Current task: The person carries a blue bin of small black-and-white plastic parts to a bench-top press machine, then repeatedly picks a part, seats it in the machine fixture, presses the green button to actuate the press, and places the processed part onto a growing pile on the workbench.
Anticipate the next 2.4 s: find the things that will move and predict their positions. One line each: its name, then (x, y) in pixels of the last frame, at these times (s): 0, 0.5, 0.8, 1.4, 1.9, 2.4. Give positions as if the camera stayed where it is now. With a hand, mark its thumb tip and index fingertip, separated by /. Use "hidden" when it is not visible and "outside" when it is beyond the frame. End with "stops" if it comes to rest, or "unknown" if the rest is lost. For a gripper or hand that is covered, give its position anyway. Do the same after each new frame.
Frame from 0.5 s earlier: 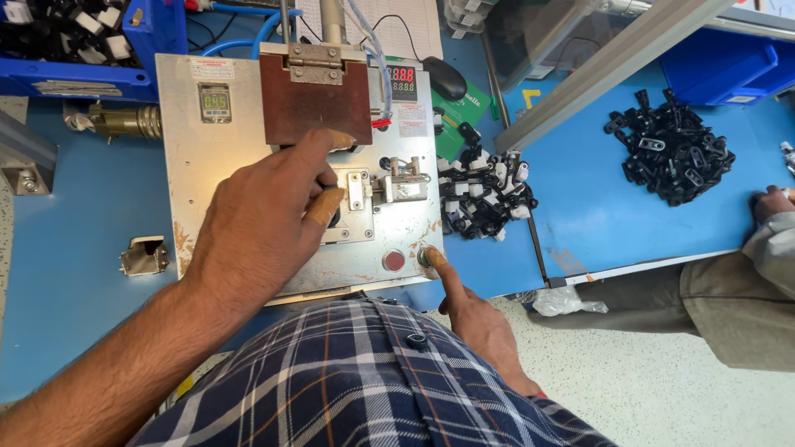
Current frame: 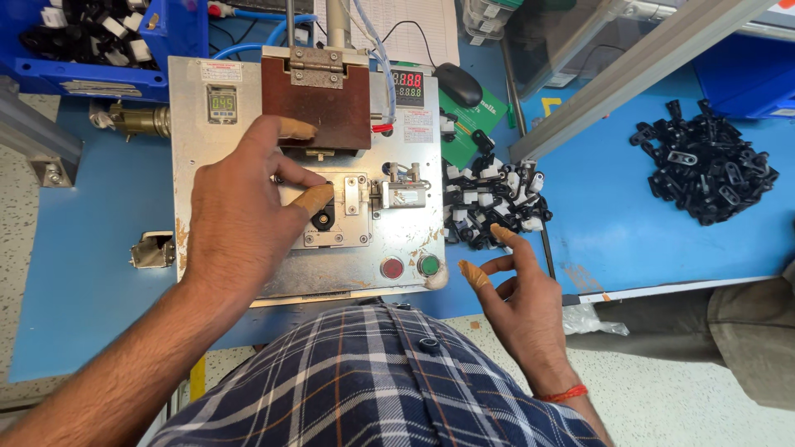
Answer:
small black-and-white plastic part: hidden hidden (528, 216) (532, 210) (508, 238) (444, 322)
left hand: (319, 194)/(300, 141) (311, 192)/(299, 131) (300, 197)/(289, 136) (306, 194)/(293, 127) (317, 218)/(297, 178) (310, 227)/(297, 187)
right hand: (464, 272)/(497, 231) (504, 243)/(529, 227) (529, 220)/(541, 221) (541, 209)/(550, 209) (530, 229)/(515, 221) (426, 329)/(436, 261)

